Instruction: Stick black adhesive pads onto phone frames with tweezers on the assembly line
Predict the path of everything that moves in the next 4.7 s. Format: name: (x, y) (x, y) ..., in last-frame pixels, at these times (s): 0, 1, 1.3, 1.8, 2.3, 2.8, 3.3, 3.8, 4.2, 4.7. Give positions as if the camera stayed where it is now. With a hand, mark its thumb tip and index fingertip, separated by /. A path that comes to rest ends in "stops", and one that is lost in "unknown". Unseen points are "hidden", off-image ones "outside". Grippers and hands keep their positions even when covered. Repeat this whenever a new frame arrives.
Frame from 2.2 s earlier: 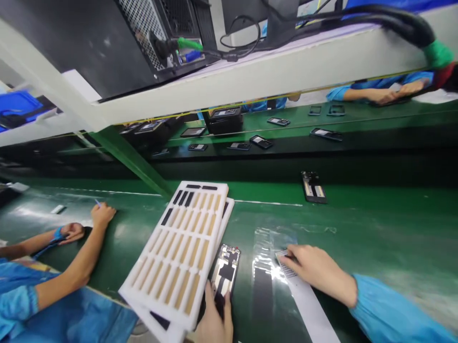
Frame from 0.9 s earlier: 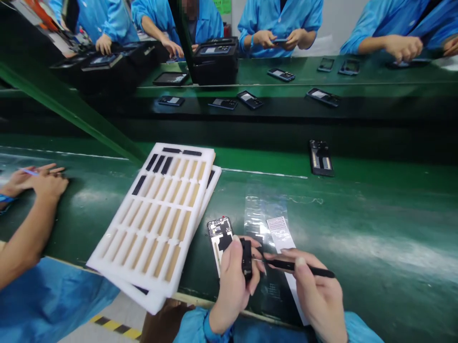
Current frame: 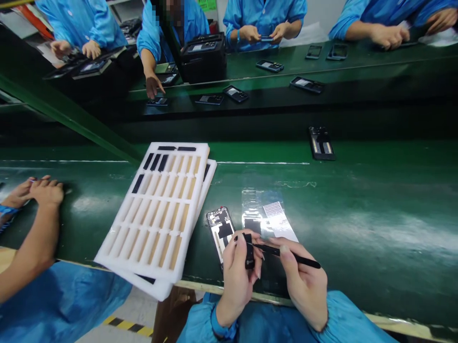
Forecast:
black tweezers: (288, 254) (304, 255) (303, 255) (312, 188) (287, 177) (286, 178) (288, 183) (289, 186) (308, 176) (307, 214)
small black plastic phone part: (248, 252) hidden hidden hidden hidden (253, 188) (261, 191) (261, 193) (251, 195) (279, 239)
left hand: (241, 236)/(256, 239) (254, 268)/(269, 252) (253, 268)/(269, 252) (245, 229)/(264, 212) (248, 200)/(261, 186) (255, 192)/(260, 185) (267, 190)/(268, 192) (266, 191)/(271, 194) (257, 197)/(258, 189) (258, 242)/(277, 225)
right hand: (281, 249)/(268, 242) (299, 253)/(290, 254) (297, 252)/(289, 253) (309, 185)/(300, 191) (283, 172)/(277, 180) (283, 172)/(276, 177) (284, 180)/(275, 183) (285, 183)/(276, 189) (306, 175)/(297, 180) (305, 212)/(297, 217)

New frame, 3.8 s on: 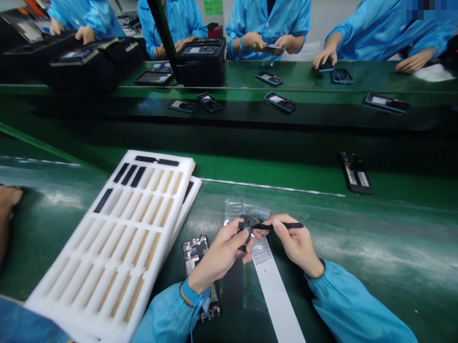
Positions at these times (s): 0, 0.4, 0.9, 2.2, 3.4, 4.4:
black tweezers: (279, 226) (301, 214) (297, 259) (291, 250) (205, 242) (242, 273)
black and silver phone frame: (198, 267) (198, 267) (198, 267) (198, 267) (200, 283) (204, 277)
small black plastic phone part: (246, 231) (236, 228) (264, 283) (265, 282) (181, 327) hidden
left hand: (252, 230)/(257, 233) (241, 233)/(244, 219) (239, 284)/(263, 263) (239, 285)/(265, 262) (176, 334)/(184, 305) (189, 333)/(207, 313)
right hand: (274, 223)/(264, 226) (299, 214)/(288, 216) (295, 256)/(285, 260) (285, 250)/(275, 254) (199, 239)/(197, 237) (229, 263)/(216, 246)

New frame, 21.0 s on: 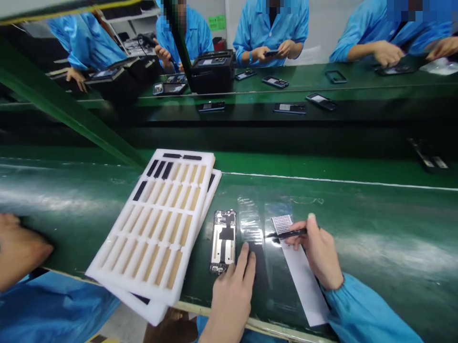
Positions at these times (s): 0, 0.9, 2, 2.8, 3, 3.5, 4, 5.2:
black tweezers: (288, 234) (299, 262) (382, 264) (298, 192) (298, 193) (298, 194) (308, 206) (329, 299)
small black plastic phone part: hidden (248, 265) (237, 251) hidden hidden hidden (262, 210) (264, 284)
left hand: (231, 281)/(250, 256) (253, 260)/(264, 254) (242, 253)/(247, 244) (260, 214)/(267, 197) (261, 214)/(269, 197) (262, 214)/(270, 198) (267, 211)/(272, 207) (265, 284)/(283, 274)
right hand: (310, 214)/(290, 228) (303, 258)/(289, 257) (350, 259)/(340, 246) (297, 187)/(289, 193) (296, 188)/(289, 194) (295, 190)/(288, 194) (314, 199)/(299, 198) (319, 290)/(299, 284)

